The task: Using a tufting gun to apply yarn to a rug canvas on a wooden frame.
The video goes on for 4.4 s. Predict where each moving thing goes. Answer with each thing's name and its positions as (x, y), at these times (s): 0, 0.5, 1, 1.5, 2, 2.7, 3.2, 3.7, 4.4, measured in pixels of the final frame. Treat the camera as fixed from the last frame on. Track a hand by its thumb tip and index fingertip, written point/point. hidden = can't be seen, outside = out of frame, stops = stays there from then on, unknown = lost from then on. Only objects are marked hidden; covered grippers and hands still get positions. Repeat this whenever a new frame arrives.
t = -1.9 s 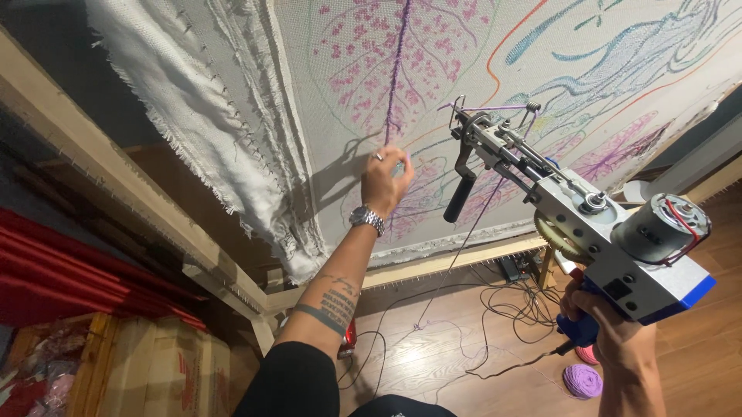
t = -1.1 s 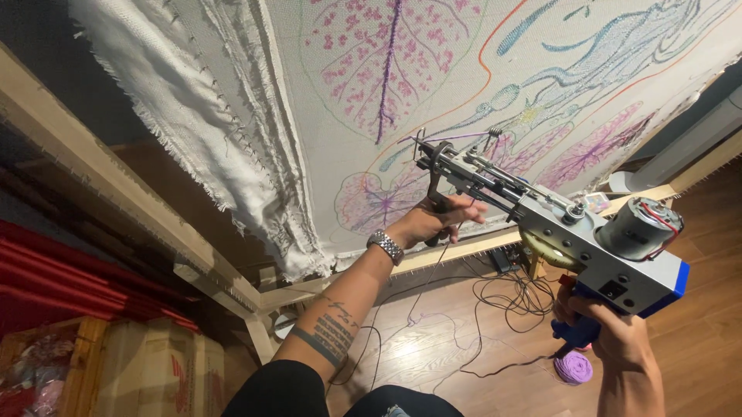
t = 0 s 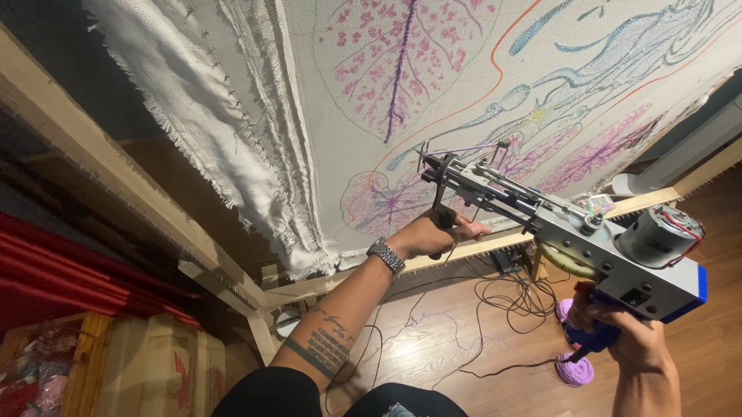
silver and blue tufting gun: (576, 237) (578, 241) (530, 237) (484, 227) (486, 224) (495, 234) (496, 237) (484, 231) (484, 236)
left hand: (475, 234)/(476, 236) (470, 242)/(476, 244) (450, 225)/(456, 218) (407, 208)/(406, 211) (405, 214)/(397, 218) (414, 217)/(410, 220) (414, 219)/(407, 212) (414, 205)/(413, 205) (413, 208)/(414, 199)
right hand: (602, 314)/(585, 292) (604, 317)/(590, 291) (549, 306)/(552, 281) (493, 288)/(480, 280) (499, 293)/(478, 277) (530, 307)/(522, 296) (512, 303)/(508, 291) (496, 302)/(493, 276) (491, 302)/(492, 277)

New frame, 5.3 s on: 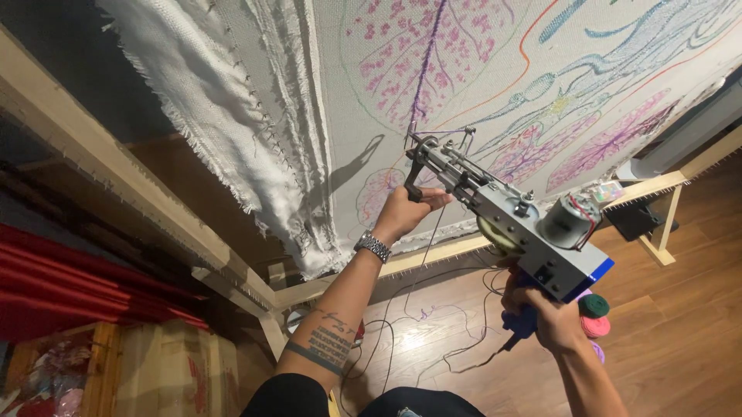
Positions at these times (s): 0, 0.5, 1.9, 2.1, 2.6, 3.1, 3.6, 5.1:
silver and blue tufting gun: (514, 227) (507, 215) (463, 180) (461, 178) (462, 177) (463, 173) (466, 171) (546, 199)
left hand: (425, 210)/(442, 198) (440, 191)/(431, 193) (377, 141)/(358, 147) (375, 140)/(357, 145) (379, 134)/(361, 141) (379, 135)/(362, 142) (388, 130)/(368, 139) (481, 169)/(488, 160)
right hand: (520, 299)/(514, 280) (510, 288)/(493, 255) (450, 238)/(440, 214) (449, 236)/(438, 214) (449, 238)/(441, 215) (451, 235)/(447, 213) (457, 234)/(451, 212) (551, 280)/(551, 251)

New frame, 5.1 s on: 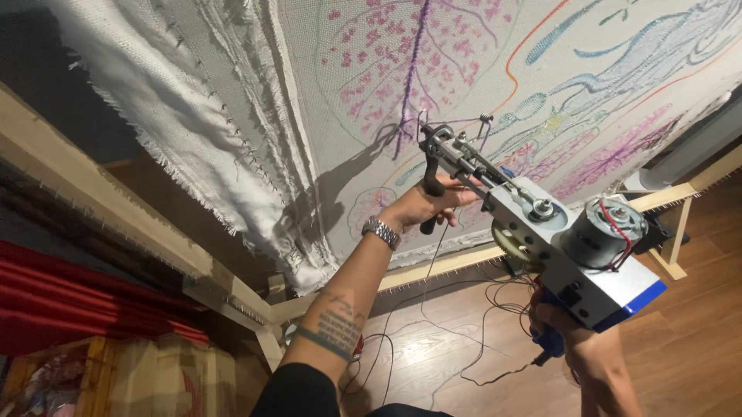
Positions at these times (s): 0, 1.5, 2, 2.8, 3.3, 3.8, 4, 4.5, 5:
silver and blue tufting gun: (537, 229) (628, 259) (621, 258) (616, 280) (597, 285) (593, 282) (598, 281) (610, 287) (608, 286)
left hand: (470, 196)/(479, 185) (391, 118)/(395, 117) (383, 139)/(394, 125) (442, 168)/(431, 160) (501, 254)/(510, 245) (489, 251)/(488, 254) (493, 255)/(490, 250) (502, 273)/(506, 263) (498, 272)/(495, 267)
right hand: (540, 315)/(541, 285) (606, 352)/(597, 298) (600, 353)/(600, 318) (619, 376)/(615, 346) (624, 372)/(596, 327) (628, 363)/(622, 351) (636, 363)/(612, 317) (644, 375)/(603, 328) (640, 379)/(603, 332)

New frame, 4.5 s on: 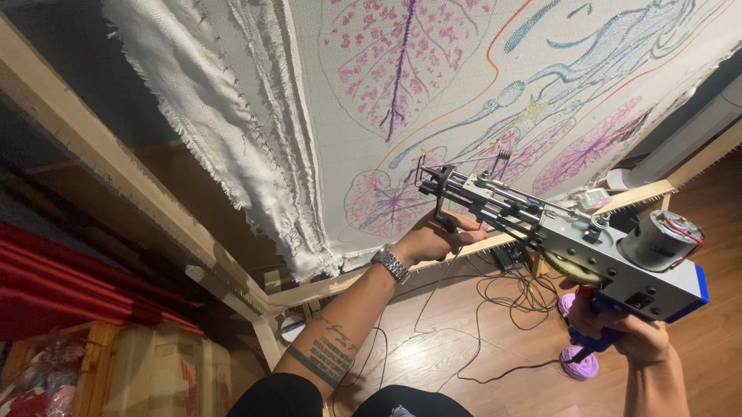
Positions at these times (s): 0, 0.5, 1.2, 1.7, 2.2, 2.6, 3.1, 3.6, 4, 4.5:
silver and blue tufting gun: (576, 246) (576, 246) (497, 204) (480, 196) (469, 188) (432, 178) (418, 180) (414, 183) (414, 177) (418, 176)
left hand: (482, 239)/(486, 233) (478, 240)/(477, 238) (422, 197)/(416, 196) (410, 193)/(405, 193) (403, 183)/(402, 180) (373, 165)/(367, 172) (346, 154)/(329, 156) (340, 151)/(328, 151) (340, 150)/(330, 152) (344, 145)/(330, 153)
right hand: (607, 321)/(572, 282) (604, 325)/(572, 287) (511, 277)/(492, 248) (496, 266)/(478, 237) (472, 254)/(466, 238) (423, 237)/(426, 232) (411, 242)/(405, 222) (396, 243)/(391, 222) (400, 239)/(394, 220) (407, 239)/(403, 217)

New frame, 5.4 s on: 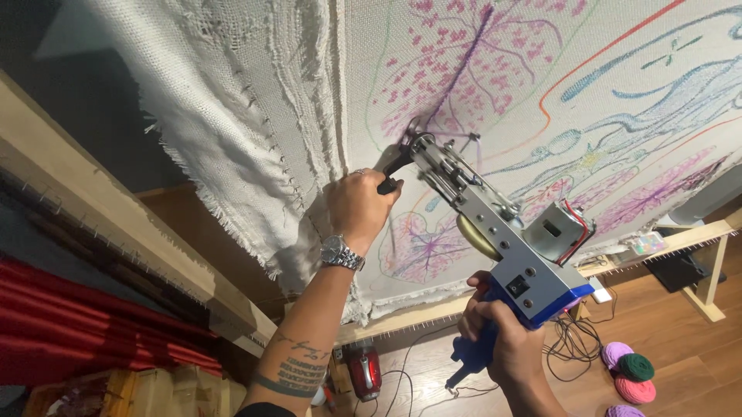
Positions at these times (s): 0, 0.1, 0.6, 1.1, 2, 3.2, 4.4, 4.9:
silver and blue tufting gun: (493, 228) (494, 227) (498, 224) (503, 217) (514, 214) (543, 214) (738, 272) outside
left hand: (398, 185)/(384, 186) (400, 187)/(385, 181) (401, 177)/(387, 180) (403, 169)/(390, 168) (413, 163)/(398, 162) (440, 167)/(423, 177) (590, 232)/(584, 196) (476, 135)/(472, 108)
right hand: (484, 309)/(471, 279) (485, 309)/(472, 279) (485, 304)/(472, 275) (488, 301)/(476, 270) (496, 300)/(483, 267) (540, 306)/(535, 264) (728, 400)/(718, 337) outside

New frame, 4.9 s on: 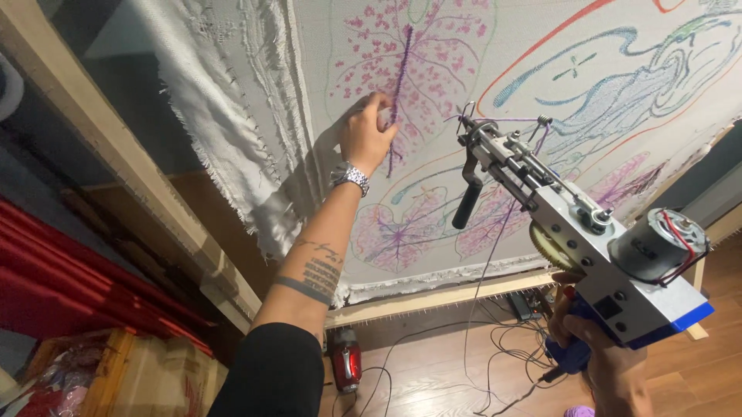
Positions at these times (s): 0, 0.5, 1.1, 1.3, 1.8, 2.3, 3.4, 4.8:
silver and blue tufting gun: (579, 232) (585, 247) (549, 248) (550, 252) (536, 269) (524, 258) (559, 225) (509, 264)
left hand: (396, 129)/(389, 108) (385, 170)/(361, 142) (356, 176)/(358, 178) (383, 210)/(377, 200) (455, 249)/(464, 244) (435, 242)/(437, 253) (545, 364)/(547, 356) (405, 232)/(410, 238)
right hand: (568, 377)/(565, 364) (578, 416)/(583, 399) (550, 338)/(546, 288) (557, 340)/(549, 301) (580, 355)/(570, 346) (562, 316)/(551, 298) (578, 283)/(559, 276) (533, 333)/(532, 329)

